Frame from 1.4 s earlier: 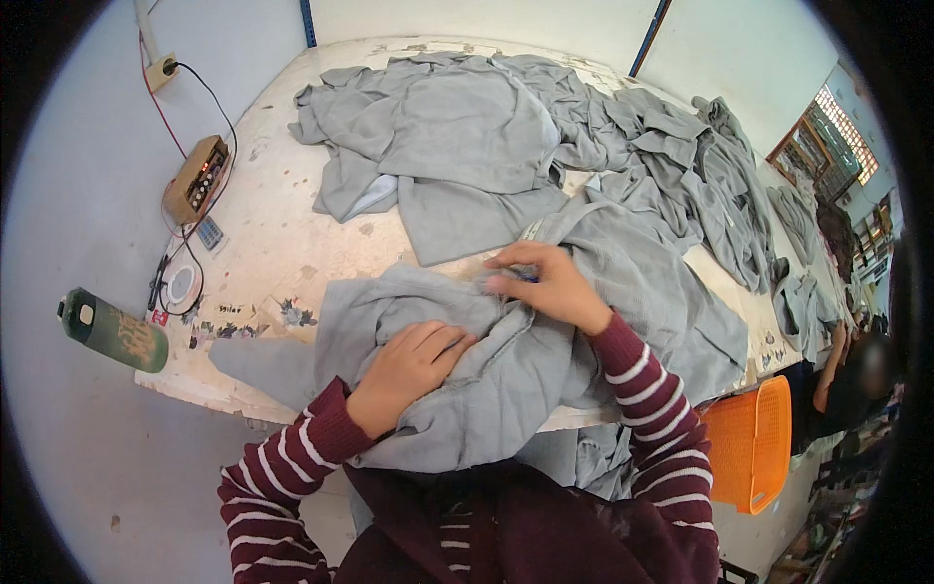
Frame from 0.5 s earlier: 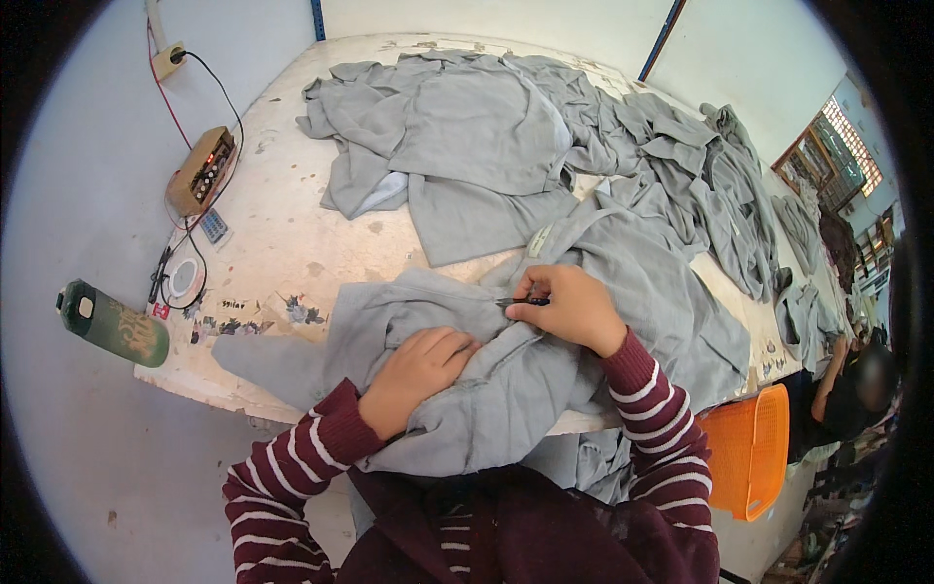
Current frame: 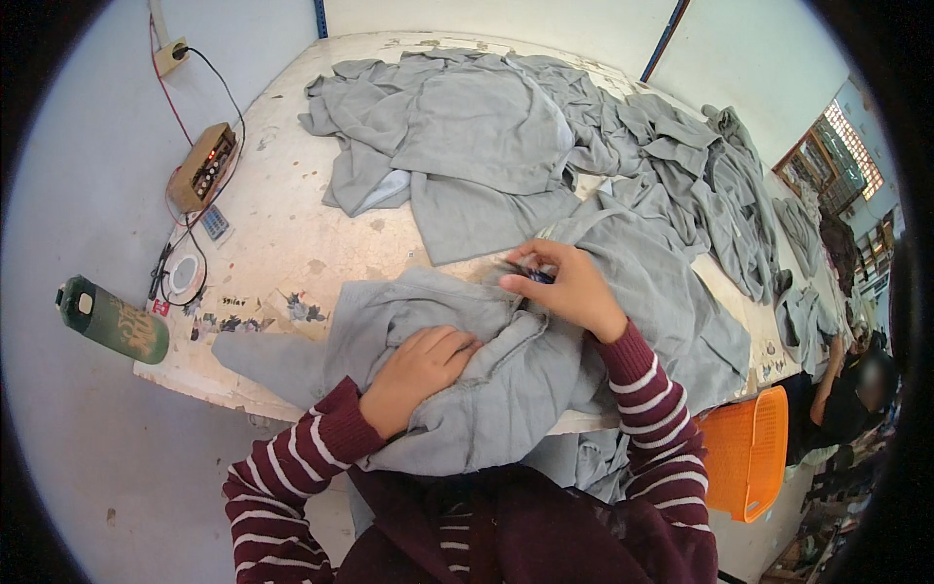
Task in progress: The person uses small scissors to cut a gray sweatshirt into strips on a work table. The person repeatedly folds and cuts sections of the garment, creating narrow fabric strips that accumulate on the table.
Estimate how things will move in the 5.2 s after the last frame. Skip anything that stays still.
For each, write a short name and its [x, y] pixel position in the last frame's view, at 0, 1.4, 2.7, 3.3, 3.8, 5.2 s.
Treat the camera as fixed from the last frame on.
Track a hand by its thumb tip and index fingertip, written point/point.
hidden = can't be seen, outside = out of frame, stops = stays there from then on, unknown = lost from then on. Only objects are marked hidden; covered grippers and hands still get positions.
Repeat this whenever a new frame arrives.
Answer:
gray garment: [511, 353] [510, 336] [513, 329] [554, 359] [568, 355] [532, 317]
small black and blue thread scissors: [531, 273] [574, 382] [595, 277] [643, 365] [648, 371] [737, 276]
left hand: [452, 378]/[473, 351] [269, 280]/[271, 264] [501, 377]/[509, 357] [570, 332]/[588, 317] [569, 306]/[570, 294] [395, 359]/[381, 332]
right hand: [501, 292]/[515, 277] [582, 383]/[569, 356] [578, 286]/[590, 276] [598, 379]/[605, 366] [616, 380]/[625, 353] [699, 251]/[720, 216]

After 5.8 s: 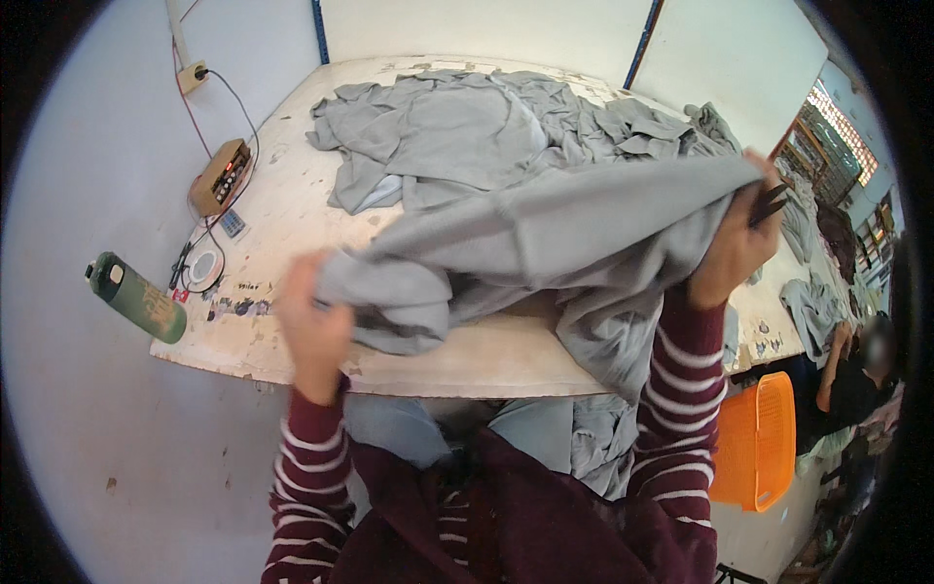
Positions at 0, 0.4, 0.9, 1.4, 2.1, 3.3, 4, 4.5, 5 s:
gray garment: [540, 241] [516, 238] [499, 248] [493, 257] [489, 257] [488, 255] [486, 257] [492, 254] [495, 253]
small black and blue thread scissors: [768, 203] [684, 112] [599, 298] [580, 328] [499, 348] [490, 322] [519, 281] [489, 366] [486, 371]
left hand: [337, 294]/[326, 258] [304, 72]/[315, 35] [417, 350]/[413, 301] [431, 381]/[436, 347] [450, 378]/[454, 359] [450, 379]/[452, 363] [451, 375]/[450, 364] [444, 366]/[442, 356] [449, 328]/[453, 343]
right hand: [748, 180]/[743, 156] [677, 109]/[677, 91] [590, 303]/[588, 274] [550, 324]/[549, 304] [485, 354]/[491, 336] [472, 322]/[473, 313] [497, 284]/[494, 292] [475, 375]/[467, 340] [468, 369]/[463, 347]

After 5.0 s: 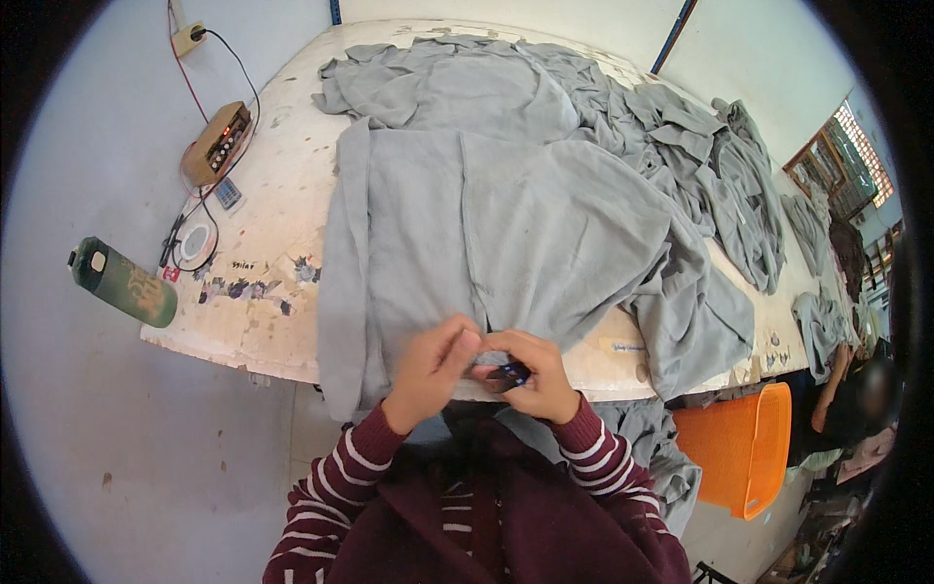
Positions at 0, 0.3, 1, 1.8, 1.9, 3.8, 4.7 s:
gray garment: [525, 245] [530, 247] [538, 252] [536, 262] [535, 262] [533, 258] [536, 252]
small black and blue thread scissors: [506, 375] [539, 342] [545, 337] [597, 348] [595, 359] [595, 351] [605, 304]
left hand: [470, 328]/[471, 341] [459, 326]/[461, 370] [507, 360]/[475, 328] [515, 360]/[474, 348] [515, 362]/[473, 350] [486, 362]/[491, 339] [446, 320]/[446, 316]
right hand: [487, 371]/[483, 348] [523, 365]/[512, 381] [506, 343]/[489, 311] [556, 334]/[562, 302] [553, 351]/[556, 318] [544, 345]/[549, 301] [565, 301]/[562, 298]

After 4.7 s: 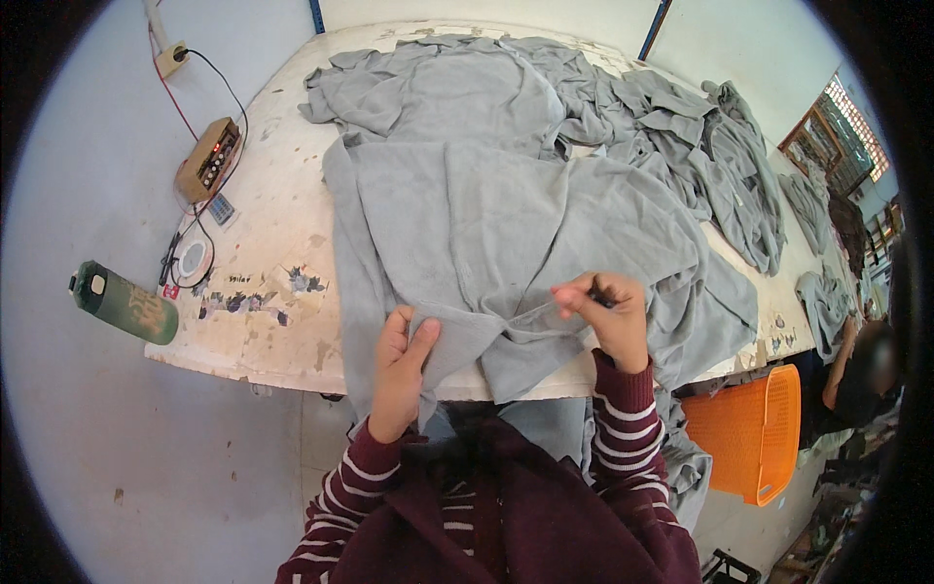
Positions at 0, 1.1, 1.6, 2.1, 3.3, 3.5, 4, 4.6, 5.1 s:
small black and blue thread scissors: [598, 296] [534, 362] [580, 317] [689, 342] [562, 269] [540, 277] [516, 344] [513, 344] [543, 325]
left hand: [438, 322]/[439, 318] [430, 361]/[433, 345] [443, 363]/[440, 349] [344, 309]/[321, 256] [431, 346]/[426, 327] [467, 367]/[454, 348] [467, 374]/[450, 362] [463, 376]/[447, 361] [461, 378]/[442, 368]
right hand: [557, 295]/[554, 292] [496, 385]/[495, 334] [541, 313]/[536, 303] [669, 330]/[679, 309] [511, 273]/[513, 267] [499, 275]/[508, 246] [498, 352]/[505, 324] [496, 352]/[498, 329] [509, 340]/[509, 293]

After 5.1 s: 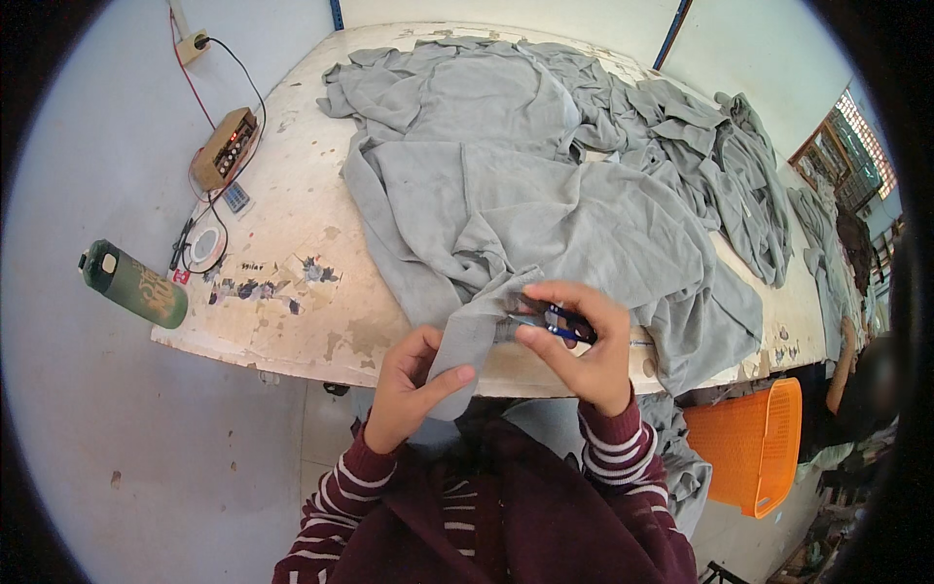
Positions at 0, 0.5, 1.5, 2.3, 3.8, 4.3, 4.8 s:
gray garment: [543, 245] [540, 244] [538, 255] [538, 254] [539, 257] [570, 267] [534, 316]
small black and blue thread scissors: [555, 321] [525, 355] [556, 377] [540, 351] [595, 322] [753, 331] [834, 338]
left hand: [471, 371]/[453, 360] [444, 355]/[450, 342] [448, 385]/[449, 380] [455, 380]/[452, 383] [453, 341]/[453, 333] [544, 292]/[527, 266] [190, 246]/[203, 216]
right hand: [521, 334]/[523, 289] [495, 351]/[471, 321] [531, 385]/[524, 340] [499, 364]/[499, 344] [548, 329]/[546, 318] [687, 324]/[713, 295] [821, 308]/[820, 297]

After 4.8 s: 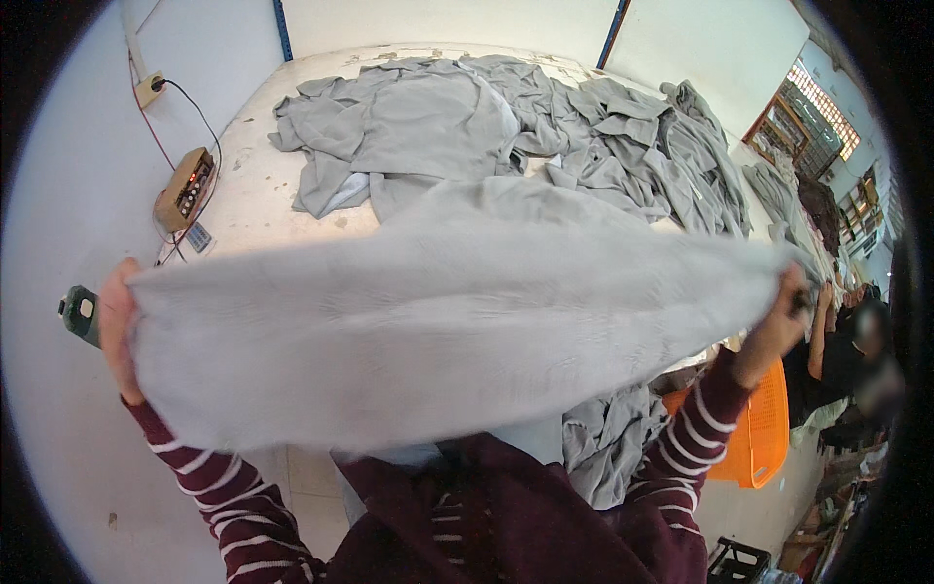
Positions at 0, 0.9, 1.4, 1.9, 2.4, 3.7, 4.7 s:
gray garment: [467, 321] [476, 342] [468, 340] [447, 338] [424, 335] [412, 346] [487, 313]
small black and blue thread scissors: [800, 301] [578, 341] [575, 336] [479, 356] [410, 373] [441, 360] [465, 355]
left hand: [158, 287]/[168, 257] [351, 361]/[321, 314] [353, 360]/[320, 314] unknown
right hand: [781, 274]/[779, 264] [570, 351]/[574, 330] [557, 341]/[561, 329] [468, 365]/[479, 349] [401, 382]/[406, 362] [442, 353]/[425, 342] [448, 368]/[452, 343]

